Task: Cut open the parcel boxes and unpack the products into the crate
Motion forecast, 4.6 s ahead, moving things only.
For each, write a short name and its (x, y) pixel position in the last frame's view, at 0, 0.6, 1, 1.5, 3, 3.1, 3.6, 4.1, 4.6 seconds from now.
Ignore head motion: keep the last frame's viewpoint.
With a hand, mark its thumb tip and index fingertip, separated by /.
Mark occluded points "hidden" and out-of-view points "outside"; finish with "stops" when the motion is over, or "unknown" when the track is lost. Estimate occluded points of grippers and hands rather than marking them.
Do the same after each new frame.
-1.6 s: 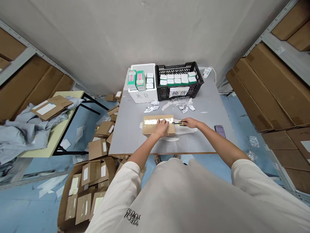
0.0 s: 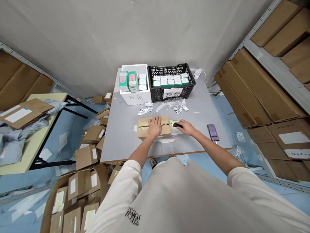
small taped cardboard box: (154, 126) (154, 126) (154, 126) (154, 127) (165, 124) (165, 123) (165, 123) (167, 127) (166, 120)
black and yellow utility knife: (177, 125) (179, 123) (182, 120) (173, 123) (182, 120) (181, 121) (182, 121) (186, 117) (181, 117)
left hand: (162, 125)/(162, 116) (162, 125)/(162, 117) (162, 126)/(162, 117) (155, 135)/(152, 123) (153, 127)/(150, 118) (154, 129)/(150, 120) (154, 130)/(150, 121) (153, 124)/(151, 117) (158, 130)/(159, 122)
right hand: (178, 128)/(175, 123) (180, 126)/(177, 122) (182, 123)/(181, 118) (174, 126)/(173, 122) (180, 121)/(182, 121) (180, 122)/(181, 121) (181, 123)/(182, 122) (184, 118)/(185, 117) (180, 119)/(181, 118)

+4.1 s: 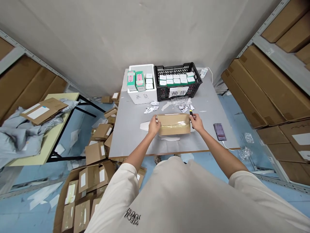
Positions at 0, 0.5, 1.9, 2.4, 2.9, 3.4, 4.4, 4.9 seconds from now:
small taped cardboard box: (173, 124) (172, 117) (172, 119) (171, 119) (171, 119) (172, 119) stops
black and yellow utility knife: (192, 115) (187, 115) (169, 118) (168, 118) (169, 117) (177, 117) (198, 116) (197, 116)
left hand: (159, 122)/(157, 115) (164, 127)/(165, 120) (163, 128)/(165, 123) (163, 128)/(165, 123) (163, 129)/(166, 123) (164, 128)/(165, 123) (165, 129)/(167, 123) (180, 128)/(179, 119)
right hand: (190, 116)/(191, 115) (186, 117)/(186, 116) (169, 118)/(169, 120) (167, 117)/(168, 119) (169, 118)/(170, 119) (175, 118)/(177, 120) (200, 117)/(200, 118) (200, 116)/(201, 119)

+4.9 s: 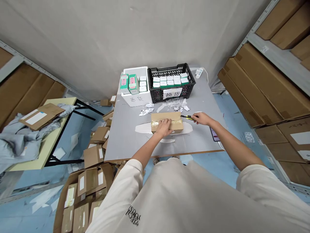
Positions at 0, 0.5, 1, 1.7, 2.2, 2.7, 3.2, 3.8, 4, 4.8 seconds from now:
black and yellow utility knife: (189, 118) (189, 118) (186, 117) (194, 122) (188, 121) (195, 126) (196, 128) (190, 123) (189, 123) (189, 121)
left hand: (172, 131)/(171, 121) (173, 131)/(172, 121) (172, 131)/(171, 122) (173, 131)/(172, 122) (172, 132)/(171, 122) (173, 132)/(172, 122) (173, 132)/(173, 121) (169, 122)/(170, 114) stops
right hand: (192, 118)/(193, 121) (191, 121)/(190, 120) (189, 117)/(188, 118) (192, 123)/(192, 125) (188, 122)/(190, 123) (192, 126)/(193, 129) (192, 127)/(194, 129) (191, 126)/(188, 122) (191, 125)/(188, 121) (190, 123)/(188, 119)

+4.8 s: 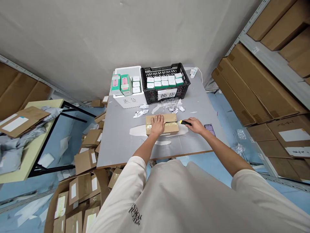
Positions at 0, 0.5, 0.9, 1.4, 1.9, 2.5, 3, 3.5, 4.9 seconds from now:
small taped cardboard box: (162, 124) (162, 123) (162, 125) (160, 125) (153, 130) (147, 131) (141, 129) (142, 130) (143, 130)
black and yellow utility knife: (185, 122) (186, 116) (170, 115) (170, 118) (162, 127) (157, 115) (158, 119) (164, 127) (167, 127)
left hand: (164, 122)/(164, 115) (165, 123)/(163, 115) (161, 135)/(160, 125) (151, 129)/(150, 122) (144, 126)/(142, 121) (158, 131)/(149, 122) (147, 140)/(150, 125) (150, 139)/(152, 125) (155, 138)/(154, 129)
right hand: (186, 125)/(184, 121) (187, 119)/(186, 115) (171, 118)/(170, 116) (171, 121)/(171, 119) (163, 131)/(163, 129) (157, 118)/(158, 117) (156, 120)/(158, 120) (159, 124)/(162, 124) (166, 129)/(168, 130)

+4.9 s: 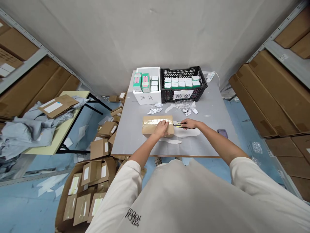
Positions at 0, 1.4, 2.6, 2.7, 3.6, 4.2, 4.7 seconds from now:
small taped cardboard box: (158, 125) (157, 125) (157, 125) (158, 125) (158, 125) (158, 125) (173, 128)
black and yellow utility knife: (181, 125) (179, 126) (187, 121) (186, 122) (184, 121) (173, 123) (193, 118)
left hand: (168, 134)/(168, 125) (165, 123)/(165, 116) (165, 123)/(165, 117) (165, 123)/(165, 117) (166, 126)/(164, 118) (151, 133)/(146, 122) (165, 124)/(161, 117)
right hand: (180, 127)/(182, 128) (180, 129)/(178, 126) (188, 125)/(188, 120) (187, 126)/(186, 122) (185, 124)/(185, 121) (174, 125)/(174, 123) (192, 117)/(193, 117)

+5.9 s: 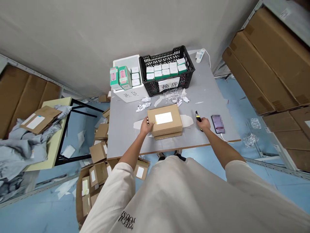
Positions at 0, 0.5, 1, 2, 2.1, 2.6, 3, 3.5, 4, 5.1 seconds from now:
small taped cardboard box: (165, 121) (166, 121) (164, 121) (162, 119) (162, 117) (162, 113) (161, 111) (162, 113) stops
black and yellow utility knife: (199, 118) (199, 121) (199, 131) stops
left hand: (154, 123)/(149, 116) (154, 123)/(150, 117) (153, 124)/(147, 119) (143, 120)/(144, 119) (145, 120)/(144, 118) (150, 120)/(147, 113) (150, 121)/(148, 115) (149, 127)/(149, 121) (153, 127)/(158, 116) (148, 125)/(149, 105)
right hand: (197, 122)/(200, 120) (197, 123)/(200, 121) (181, 116)/(180, 116) (182, 109)/(179, 112) (182, 108)/(179, 110) (174, 110)/(176, 104) (168, 100)/(168, 96) (165, 109)/(169, 98) (167, 111)/(169, 98) (179, 110)/(178, 105)

